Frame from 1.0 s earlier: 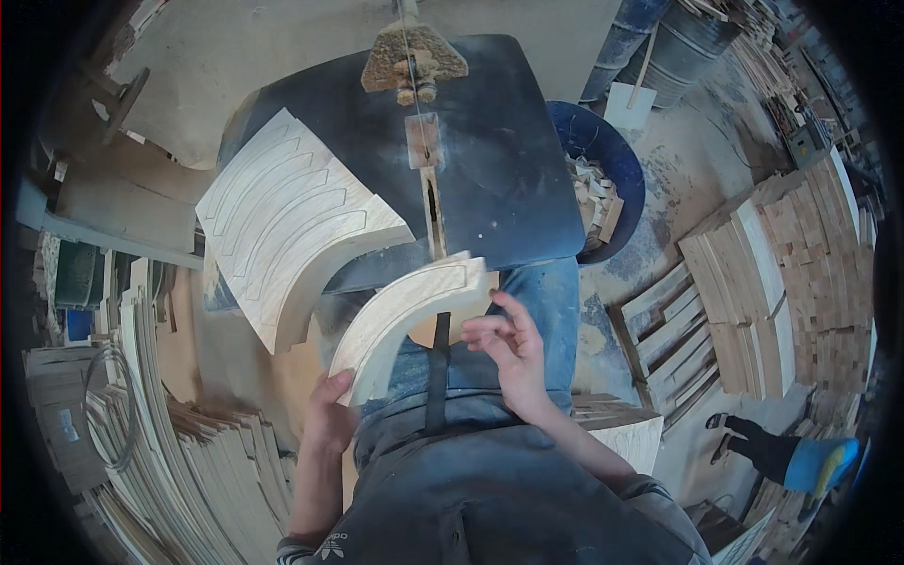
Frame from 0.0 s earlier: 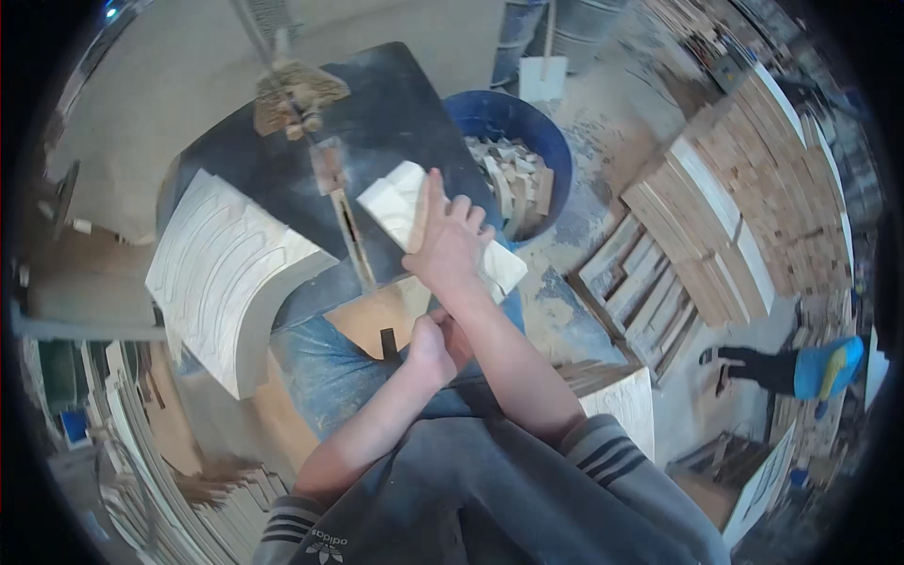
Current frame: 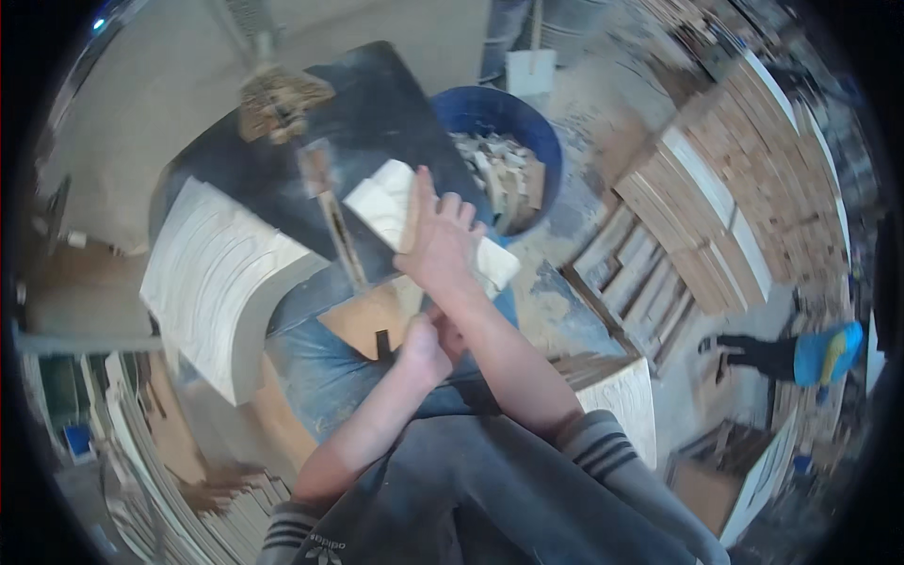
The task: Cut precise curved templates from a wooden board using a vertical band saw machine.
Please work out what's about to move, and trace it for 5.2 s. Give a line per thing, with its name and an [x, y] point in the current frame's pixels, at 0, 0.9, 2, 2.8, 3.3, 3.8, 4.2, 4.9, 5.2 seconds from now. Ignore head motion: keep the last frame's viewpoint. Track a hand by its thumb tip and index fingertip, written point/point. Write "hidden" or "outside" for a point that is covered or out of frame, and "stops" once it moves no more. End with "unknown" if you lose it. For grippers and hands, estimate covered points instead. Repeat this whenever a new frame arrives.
curved cut wooden piece: [412, 222] [595, 400] hidden hidden hidden hidden hidden hidden hidden
wooden board with traced curves: [219, 278] [219, 278] [219, 278] [215, 287] [217, 285] [230, 284] [234, 281] [235, 271] [234, 249]
left hand: [432, 298]/[453, 290] [366, 309]/[377, 303] [257, 392]/[210, 387] [250, 386]/[211, 369] [250, 383]/[212, 369] [285, 383]/[239, 374] [270, 390]/[231, 382] [161, 305]/[168, 287] [162, 284]/[163, 270]
right hand: [407, 259]/[431, 171] [602, 392]/[618, 418] [395, 256]/[391, 213] [314, 269]/[309, 216] [313, 264]/[317, 213] [343, 239]/[347, 195] [342, 237]/[347, 197] [344, 227]/[350, 182] [343, 199]/[348, 162]

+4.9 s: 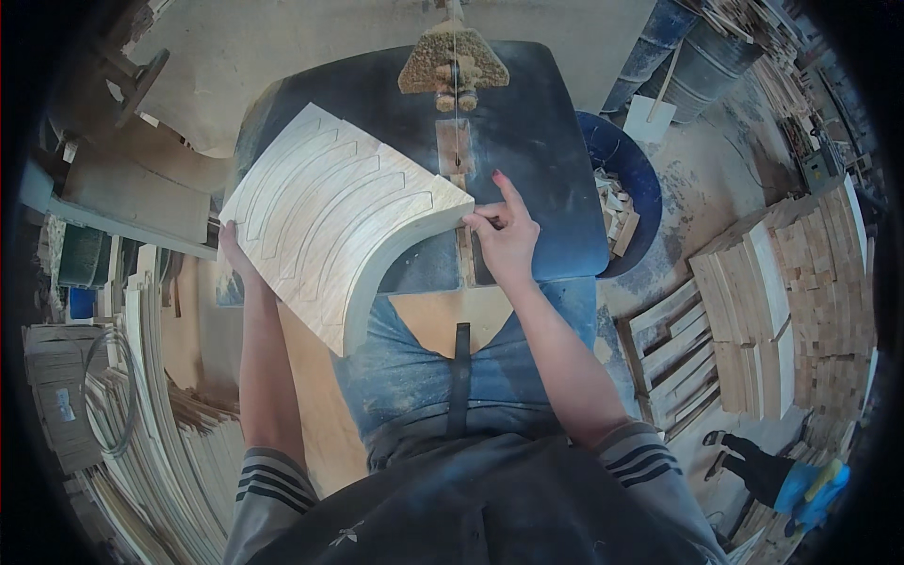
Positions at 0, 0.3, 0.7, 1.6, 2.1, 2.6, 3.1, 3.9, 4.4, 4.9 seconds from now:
wooden board with traced curves: [332, 215] [337, 192] [346, 179] [342, 179] stops
left hand: [234, 219]/[247, 202] [242, 198]/[247, 183] [247, 187]/[255, 172] [246, 186]/[254, 172] [244, 187]/[257, 169] [245, 190]/[256, 174] stops
right hand: [470, 218]/[492, 176] [475, 189]/[493, 155] [479, 173]/[496, 143] [478, 169]/[496, 139] [478, 165]/[496, 136] [478, 159]/[496, 129] [476, 155]/[495, 125] [477, 150]/[492, 120] stops

